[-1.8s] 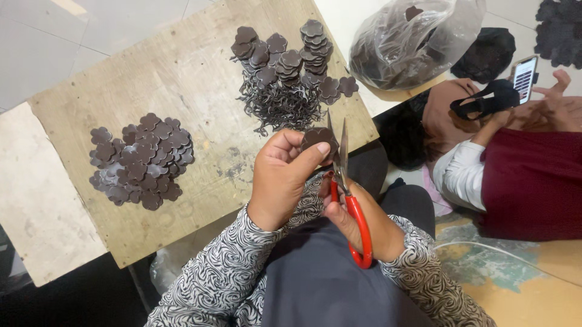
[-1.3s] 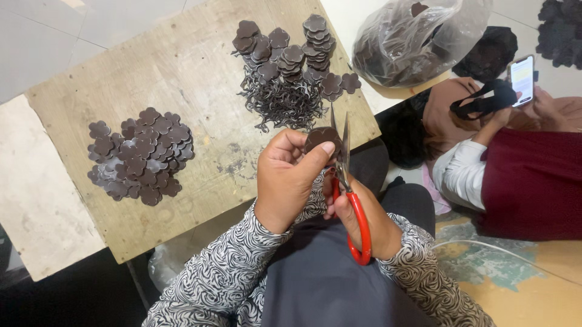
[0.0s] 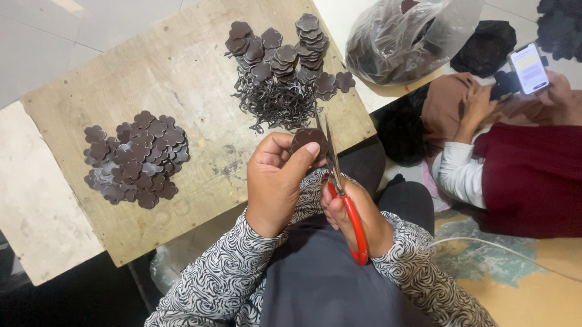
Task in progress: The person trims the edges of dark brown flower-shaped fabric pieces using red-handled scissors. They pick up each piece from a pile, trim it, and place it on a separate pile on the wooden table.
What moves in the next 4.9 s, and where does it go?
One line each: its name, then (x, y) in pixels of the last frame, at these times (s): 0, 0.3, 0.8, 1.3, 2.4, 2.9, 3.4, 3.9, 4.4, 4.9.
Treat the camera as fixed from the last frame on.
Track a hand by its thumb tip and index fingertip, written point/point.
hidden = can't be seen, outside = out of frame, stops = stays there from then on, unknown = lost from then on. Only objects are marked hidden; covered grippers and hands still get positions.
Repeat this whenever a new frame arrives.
red-handled scissors: (339, 188) (338, 188) (332, 189) (333, 188) (336, 187) (331, 189) (327, 188) (331, 191) stops
dark brown flower-shaped fabric piece: (309, 144) (308, 143) (301, 140) (303, 137) (310, 139) (312, 144) (307, 144) (306, 157) (305, 152) (311, 157)
left hand: (311, 147)/(307, 147) (309, 145)/(306, 144) (305, 144)/(301, 140) (307, 146)/(302, 139) (305, 147)/(300, 139) (306, 152)/(299, 147) (301, 151)/(295, 145) (309, 159)/(308, 161) (309, 158)/(307, 157) (314, 161)/(313, 161)
right hand: (337, 204)/(328, 205) (335, 201)/(330, 206) (329, 199)/(325, 206) (328, 199)/(324, 205) (332, 198)/(330, 206) (327, 203)/(322, 205) (324, 200)/(321, 205) (333, 208)/(308, 185) (333, 207)/(321, 205) (334, 208)/(312, 192)

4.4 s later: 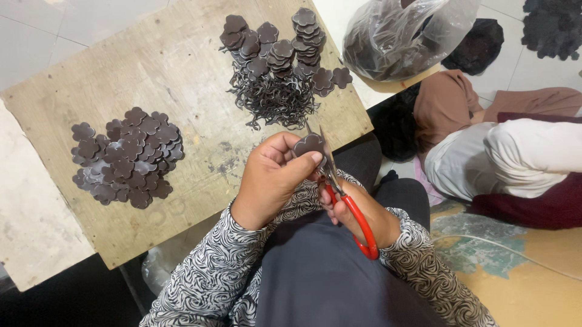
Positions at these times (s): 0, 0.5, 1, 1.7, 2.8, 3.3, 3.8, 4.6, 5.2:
red-handled scissors: (338, 189) (337, 190) (341, 188) (345, 188) (344, 184) (348, 182) (345, 182) (340, 185) (337, 186)
dark brown flower-shaped fabric piece: (310, 150) (316, 155) (319, 157) (327, 159) (327, 157) (329, 154) (322, 151) (308, 146) (306, 148)
left hand: (314, 155)/(312, 154) (319, 159)/(318, 159) (321, 158)/(320, 154) (324, 158)/(325, 161) (325, 156)/(321, 159) (326, 155)/(324, 158) (318, 150)/(324, 146) (310, 150)/(314, 147) (312, 151)/(312, 153)
right hand: (340, 204)/(325, 203) (340, 205)/(315, 189) (345, 205)/(323, 204) (349, 204)/(321, 192) (342, 196)/(322, 189) (345, 192)/(326, 190) (344, 193)/(335, 202) (340, 197)/(331, 203) (338, 197)/(329, 203)

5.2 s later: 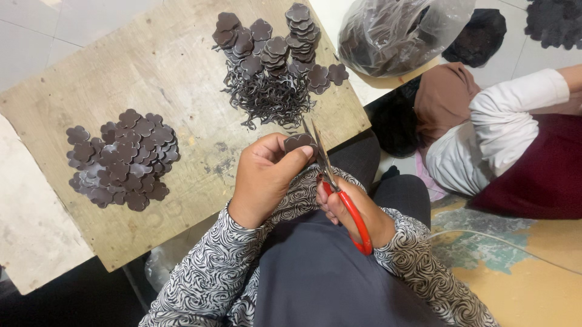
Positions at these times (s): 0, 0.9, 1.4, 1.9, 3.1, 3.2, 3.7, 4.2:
red-handled scissors: (333, 184) (332, 186) (331, 184) (333, 185) (334, 188) (334, 188) (331, 189) (347, 182)
dark brown flower-shaped fabric piece: (300, 147) (300, 144) (302, 144) (301, 143) (302, 145) (302, 145) (302, 145) (323, 133)
left hand: (305, 150)/(306, 151) (303, 146)/(307, 147) (304, 145)/(308, 148) (304, 144)/(307, 146) (303, 150)/(302, 156) (303, 150)/(302, 156) (301, 149)/(300, 154) (322, 140)/(319, 143)
right hand: (333, 196)/(325, 203) (330, 195)/(323, 204) (329, 194)/(325, 204) (330, 193)/(326, 204) (332, 198)/(328, 206) (332, 198)/(327, 205) (327, 200)/(324, 207) (344, 193)/(332, 198)

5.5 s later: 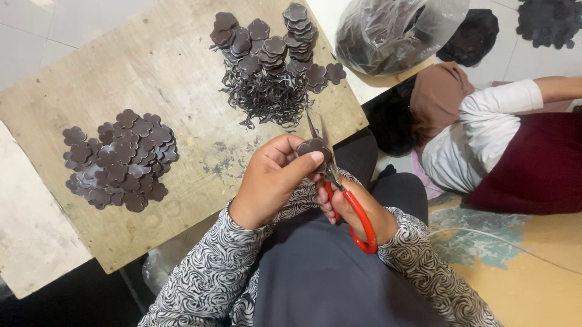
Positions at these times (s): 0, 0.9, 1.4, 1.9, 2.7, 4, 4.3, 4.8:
red-handled scissors: (338, 183) (330, 185) (328, 184) stops
dark brown flower-shaped fabric piece: (313, 153) (306, 159) (304, 155) (299, 154) (289, 148) (289, 141) (291, 143) (291, 145)
left hand: (314, 155)/(314, 153) (303, 156)/(306, 157) (301, 153)/(305, 153) (297, 151)/(301, 150) (289, 144)/(291, 144) (291, 144)/(288, 137) (292, 144)/(291, 138) (295, 148)/(290, 131)
right hand: (337, 194)/(318, 194) (327, 197)/(321, 203) (323, 192)/(320, 203) (322, 191)/(320, 202) (319, 192)/(319, 202) (321, 189)/(320, 200) (323, 189)/(320, 199) (325, 194)/(321, 202)

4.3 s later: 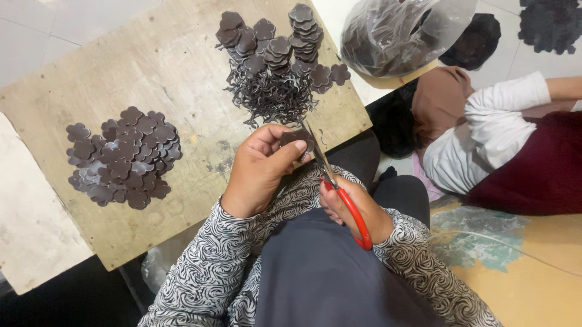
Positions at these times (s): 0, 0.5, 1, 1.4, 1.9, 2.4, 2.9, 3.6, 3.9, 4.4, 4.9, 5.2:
dark brown flower-shaped fabric piece: (297, 144) (297, 146) (295, 145) (296, 144) (298, 147) (300, 146) (303, 149) (306, 160) (308, 161) (314, 166) (315, 161) (313, 159)
left hand: (299, 144)/(297, 138) (301, 149)/(296, 132) (299, 149)/(292, 129) (297, 150)/(289, 126) (299, 153)/(285, 129) (294, 151)/(281, 129) (300, 154)/(286, 133) (309, 163)/(307, 155) (308, 161)/(307, 157) (312, 163)/(312, 165) (314, 159)/(315, 159) (312, 158)/(314, 157)
right hand: (329, 191)/(324, 200) (330, 195)/(326, 204) (325, 193)/(324, 202) (324, 199)/(323, 205) (323, 199)/(324, 206) (323, 199)/(324, 207) (324, 199)/(323, 206) (331, 203)/(319, 207) (330, 196)/(315, 202) (336, 203)/(308, 193) (330, 192)/(318, 200) (333, 192)/(324, 202)

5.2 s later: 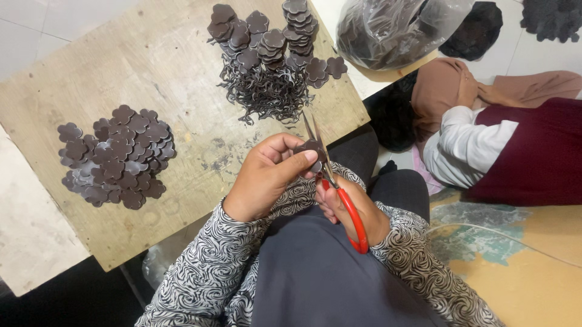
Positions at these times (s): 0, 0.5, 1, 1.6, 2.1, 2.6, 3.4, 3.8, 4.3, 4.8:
dark brown flower-shaped fabric piece: (310, 155) (304, 151) (294, 152) (293, 150) (288, 145) (285, 140) (292, 135) (294, 137) (296, 137) (289, 140)
left hand: (309, 154)/(311, 153) (301, 148)/(305, 148) (294, 148)/(299, 151) (295, 145)/(298, 148) (290, 141)/(293, 145) (290, 142)/(289, 139) (298, 145)/(294, 138) (299, 143)/(304, 141) (300, 149)/(302, 151) (294, 149)/(299, 153)
right hand: (331, 189)/(322, 199) (331, 188)/(325, 201) (324, 195)/(321, 203) (323, 186)/(323, 203) (322, 189)/(322, 203) (318, 190)/(318, 202) (323, 190)/(320, 199) (322, 188)/(315, 193) (324, 186)/(317, 197) (318, 186)/(317, 200)

